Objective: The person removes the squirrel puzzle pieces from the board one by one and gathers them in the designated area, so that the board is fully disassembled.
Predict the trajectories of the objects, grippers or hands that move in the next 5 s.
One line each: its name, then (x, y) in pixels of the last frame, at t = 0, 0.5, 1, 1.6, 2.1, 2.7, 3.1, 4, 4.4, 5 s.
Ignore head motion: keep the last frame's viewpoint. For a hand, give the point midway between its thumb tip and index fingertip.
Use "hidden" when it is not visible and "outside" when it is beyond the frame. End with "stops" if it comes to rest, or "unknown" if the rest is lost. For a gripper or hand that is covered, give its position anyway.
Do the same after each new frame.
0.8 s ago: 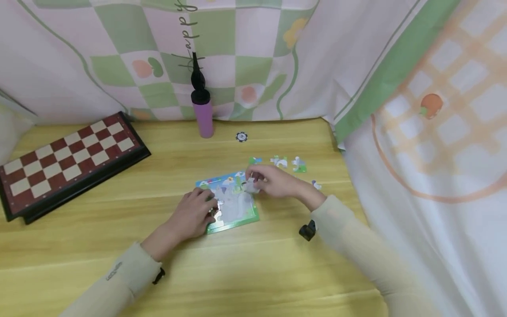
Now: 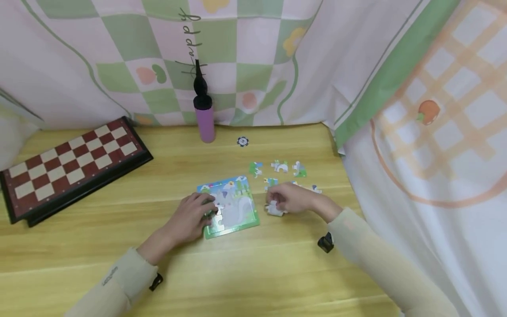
white-grey puzzle piece: (275, 209) (282, 217) stops
green, white and brown puzzle piece: hidden hidden hidden (211, 205) (211, 205) (209, 206) (211, 206) (214, 203) (220, 195) (247, 188)
left hand: (226, 217) (226, 216) (225, 217) (223, 224) (222, 240) stops
right hand: (283, 207) (291, 214) (288, 215) (243, 197) (216, 204) (217, 205) (221, 209) (219, 204) (223, 193) (253, 183)

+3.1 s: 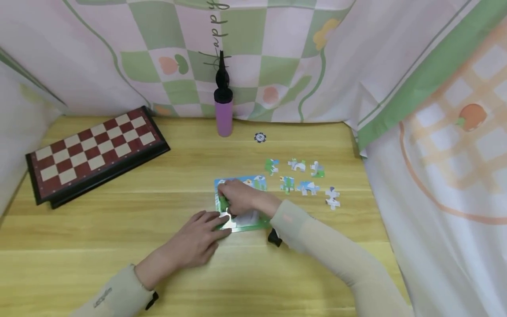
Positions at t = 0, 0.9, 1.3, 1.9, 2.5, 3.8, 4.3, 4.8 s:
squirrel puzzle board: (243, 203) (243, 203) (243, 203) (243, 204) (231, 203) stops
green, white and brown puzzle piece: (226, 202) (229, 199) (236, 192) (264, 186) (272, 200) stops
green corner puzzle piece: (228, 220) (228, 220) (228, 220) (228, 220) (228, 220) (228, 220) (215, 226) (213, 221)
left hand: (236, 236) (237, 238) (238, 238) (238, 238) (225, 235) (218, 210) stops
right hand: (236, 205) (235, 200) (239, 189) (270, 181) (278, 197) (221, 215) (221, 218) (220, 213)

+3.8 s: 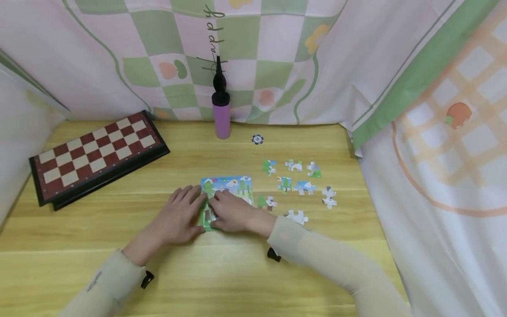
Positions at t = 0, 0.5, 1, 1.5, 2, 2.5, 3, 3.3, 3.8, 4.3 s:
green corner puzzle piece: (210, 219) (210, 217) (209, 213) (208, 210) (229, 204) (276, 192) (317, 206) (327, 218) (328, 224) (327, 227)
right hand: (220, 215) (220, 218) (218, 213) (221, 216) (235, 202) (279, 189) (326, 203) (335, 217) (334, 223) (333, 223)

